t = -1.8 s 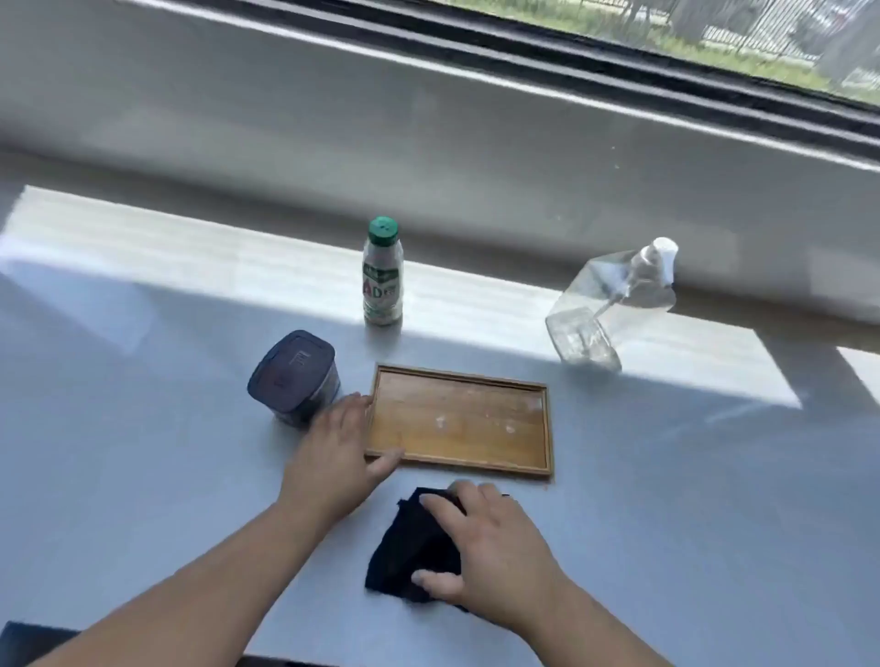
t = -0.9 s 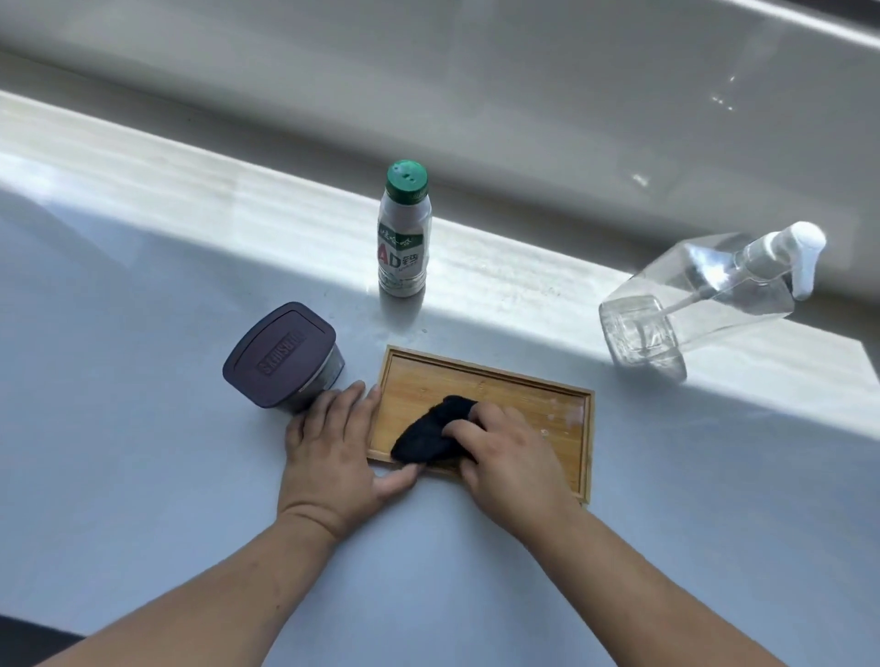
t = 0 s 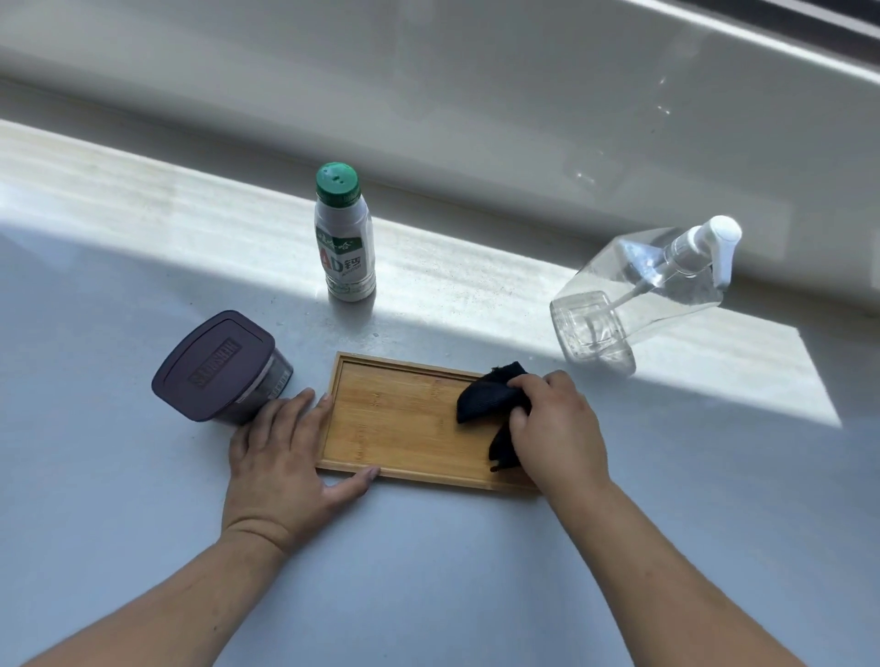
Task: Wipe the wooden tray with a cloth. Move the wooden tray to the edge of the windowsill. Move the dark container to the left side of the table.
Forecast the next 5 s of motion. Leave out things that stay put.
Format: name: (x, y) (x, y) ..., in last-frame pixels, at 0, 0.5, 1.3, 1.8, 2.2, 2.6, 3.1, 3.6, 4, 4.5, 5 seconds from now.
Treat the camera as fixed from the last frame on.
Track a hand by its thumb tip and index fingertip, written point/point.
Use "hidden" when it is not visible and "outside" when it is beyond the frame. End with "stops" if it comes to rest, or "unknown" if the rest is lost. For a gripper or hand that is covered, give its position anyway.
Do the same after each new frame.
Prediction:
black cloth: (498, 406) (334, 388) (345, 417) (406, 510) (436, 540) stops
wooden tray: (433, 424) (433, 424) (433, 424) (433, 424) (430, 423) (486, 440) (801, 447) (854, 362) (827, 333) (816, 333) (816, 333)
left hand: (371, 468)/(322, 408) (360, 471)/(318, 419) (361, 471)/(313, 409) (368, 471)/(317, 408) (356, 455)/(316, 415) (411, 437)/(393, 413) (805, 444)/(759, 421) outside/(839, 350) (857, 338)/(818, 319) (720, 445)/(682, 421) outside
right hand: (526, 406)/(515, 379) (359, 410)/(354, 395) (384, 443)/(373, 417) (455, 537)/(435, 505) (540, 423)/(562, 405) (640, 407)/(609, 417) outside outside outside (804, 432)/(788, 399) (374, 633)/(400, 461)

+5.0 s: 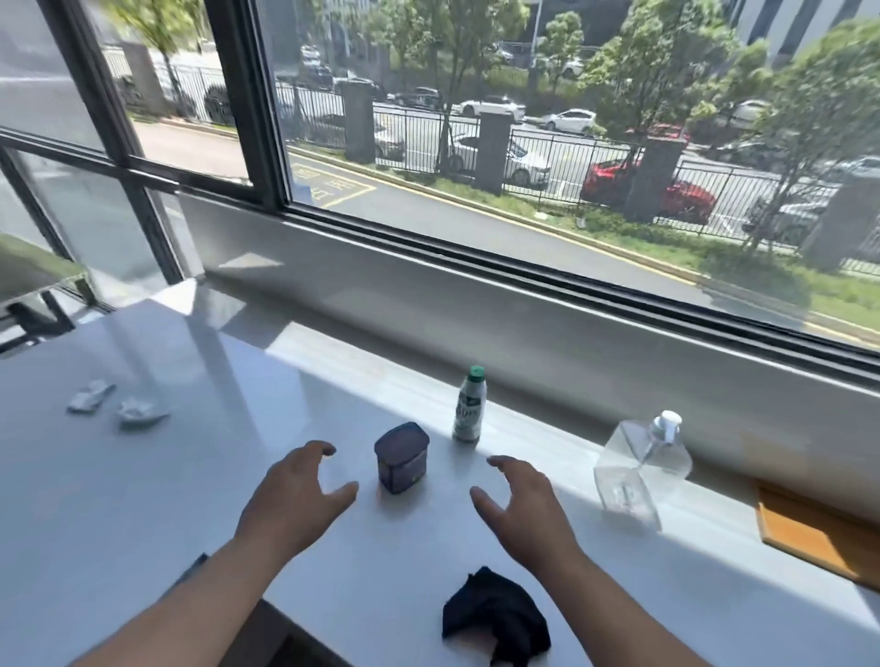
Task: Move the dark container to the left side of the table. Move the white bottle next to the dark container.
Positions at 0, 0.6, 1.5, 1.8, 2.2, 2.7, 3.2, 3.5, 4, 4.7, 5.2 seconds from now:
dark lidded container: (401, 457) (401, 457) (64, 477) outside outside outside outside stops
left hand: (356, 480)/(333, 446) (394, 456)/(375, 412) (62, 485)/(41, 455) outside unknown
right hand: (476, 488)/(489, 459) (433, 442)/(444, 436) (90, 488)/(84, 493) outside outside outside outside outside (151, 579)/(257, 500) (423, 469)/(457, 450) (471, 434)/(495, 426)

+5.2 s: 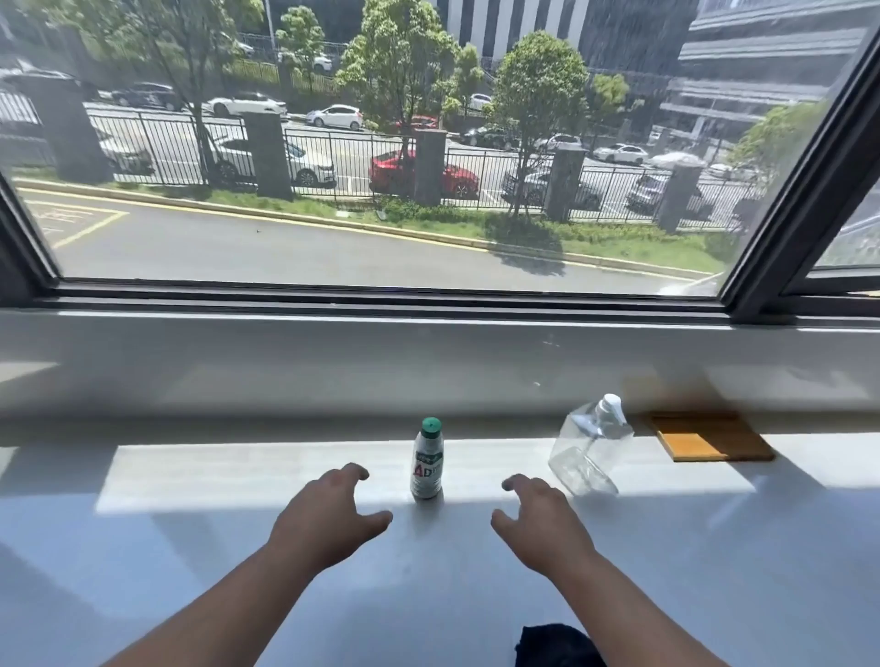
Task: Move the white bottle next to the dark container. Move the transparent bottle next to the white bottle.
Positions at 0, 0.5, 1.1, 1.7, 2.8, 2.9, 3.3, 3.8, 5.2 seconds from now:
white bottle with green cap: (428, 459) (426, 455) (298, 498) hidden hidden hidden hidden hidden hidden
left hand: (389, 508)/(364, 470) (455, 452)/(424, 423) (328, 487)/(296, 476) unknown
right hand: (495, 510)/(503, 485) (457, 469)/(456, 458) (330, 500)/(320, 510) unknown

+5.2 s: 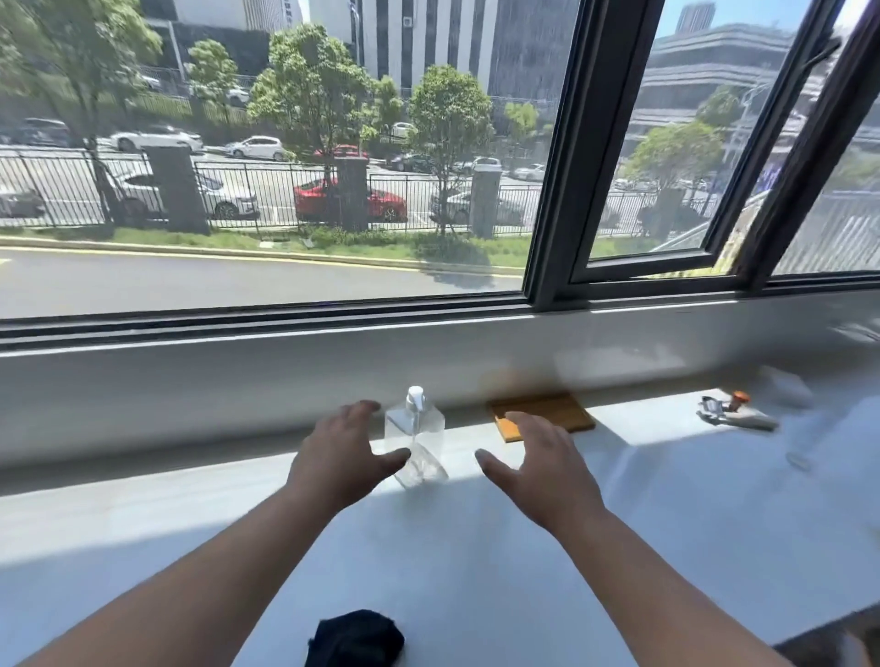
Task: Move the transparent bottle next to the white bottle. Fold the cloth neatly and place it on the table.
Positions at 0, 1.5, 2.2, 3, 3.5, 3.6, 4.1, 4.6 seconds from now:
transparent pump bottle: (415, 439) (210, 493) hidden hidden hidden hidden hidden hidden
left hand: (407, 451)/(377, 405) (232, 512)/(183, 461) unknown
right hand: (483, 452)/(510, 417) (254, 523)/(243, 511) unknown

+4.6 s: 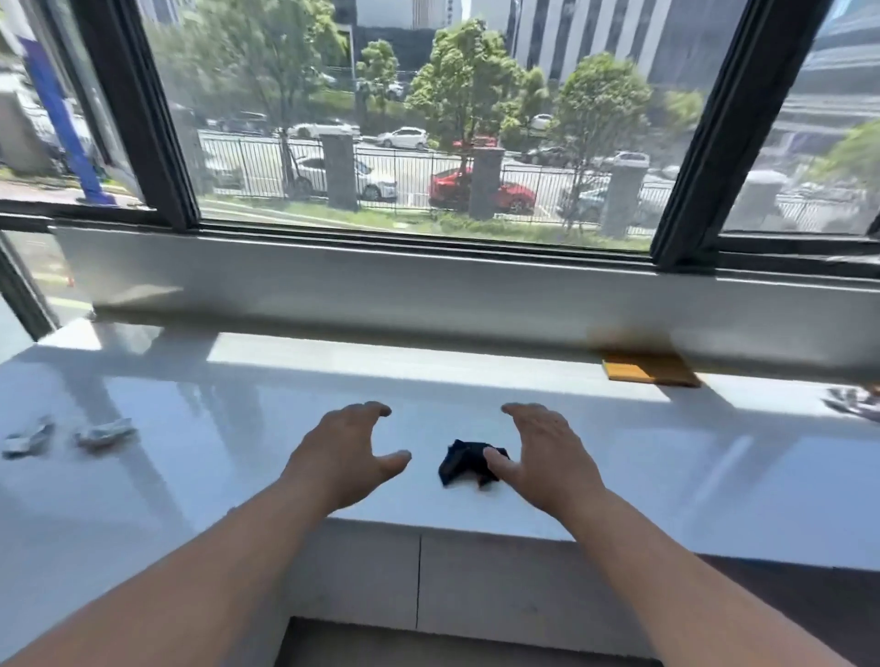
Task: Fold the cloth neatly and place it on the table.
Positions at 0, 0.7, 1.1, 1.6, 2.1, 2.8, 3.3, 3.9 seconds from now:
black cloth: (469, 462) (466, 458) (465, 353) (479, 298) (497, 276) (501, 270) (483, 296) (486, 292)
left hand: (407, 449)/(386, 404) (470, 422)/(454, 403) (448, 368)/(434, 361) (450, 280)/(450, 277) (480, 256)/(465, 267) (491, 250)/(494, 237) (471, 240)/(470, 237) (440, 257)/(442, 252)
right hand: (487, 447)/(505, 406) (490, 466)/(491, 442) (477, 325)/(463, 333) (494, 254)/(496, 281) (513, 207)/(497, 237) (534, 244)/(528, 243) (516, 282)/(507, 281) (544, 263)/(534, 254)

